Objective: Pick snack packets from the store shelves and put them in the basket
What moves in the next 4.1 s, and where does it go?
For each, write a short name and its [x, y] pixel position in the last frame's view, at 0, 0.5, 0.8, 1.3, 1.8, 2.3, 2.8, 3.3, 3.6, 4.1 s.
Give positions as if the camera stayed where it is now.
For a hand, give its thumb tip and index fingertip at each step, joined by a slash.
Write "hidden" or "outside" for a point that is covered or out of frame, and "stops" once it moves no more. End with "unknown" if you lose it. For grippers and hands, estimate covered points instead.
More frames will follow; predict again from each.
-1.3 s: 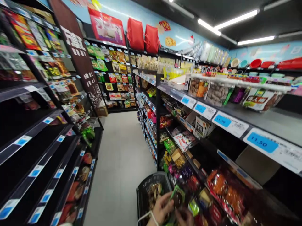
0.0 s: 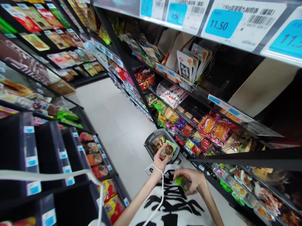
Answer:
green snack packet with round brown center: [169, 149] [170, 153] [182, 155] [183, 157] [186, 159] [185, 158] [184, 157] [183, 158] stops
bunch of lime-green snack packets: [182, 183] [178, 178] [176, 175] [180, 173] [182, 174] [187, 155] [180, 134] [179, 129] stops
left hand: [172, 155]/[167, 145] [172, 152]/[168, 152] [179, 157]/[177, 156] [181, 180]/[182, 167] [185, 186]/[190, 169] [188, 160]/[189, 150] [183, 138]/[178, 128] [180, 134]/[180, 125] [180, 133]/[176, 119] [181, 135]/[178, 120]
right hand: [187, 199]/[174, 181] [189, 148]/[179, 151] [185, 151]/[179, 156] [183, 155]/[180, 158] [188, 155]/[184, 159] [192, 150]/[189, 151] [183, 155]/[183, 156] stops

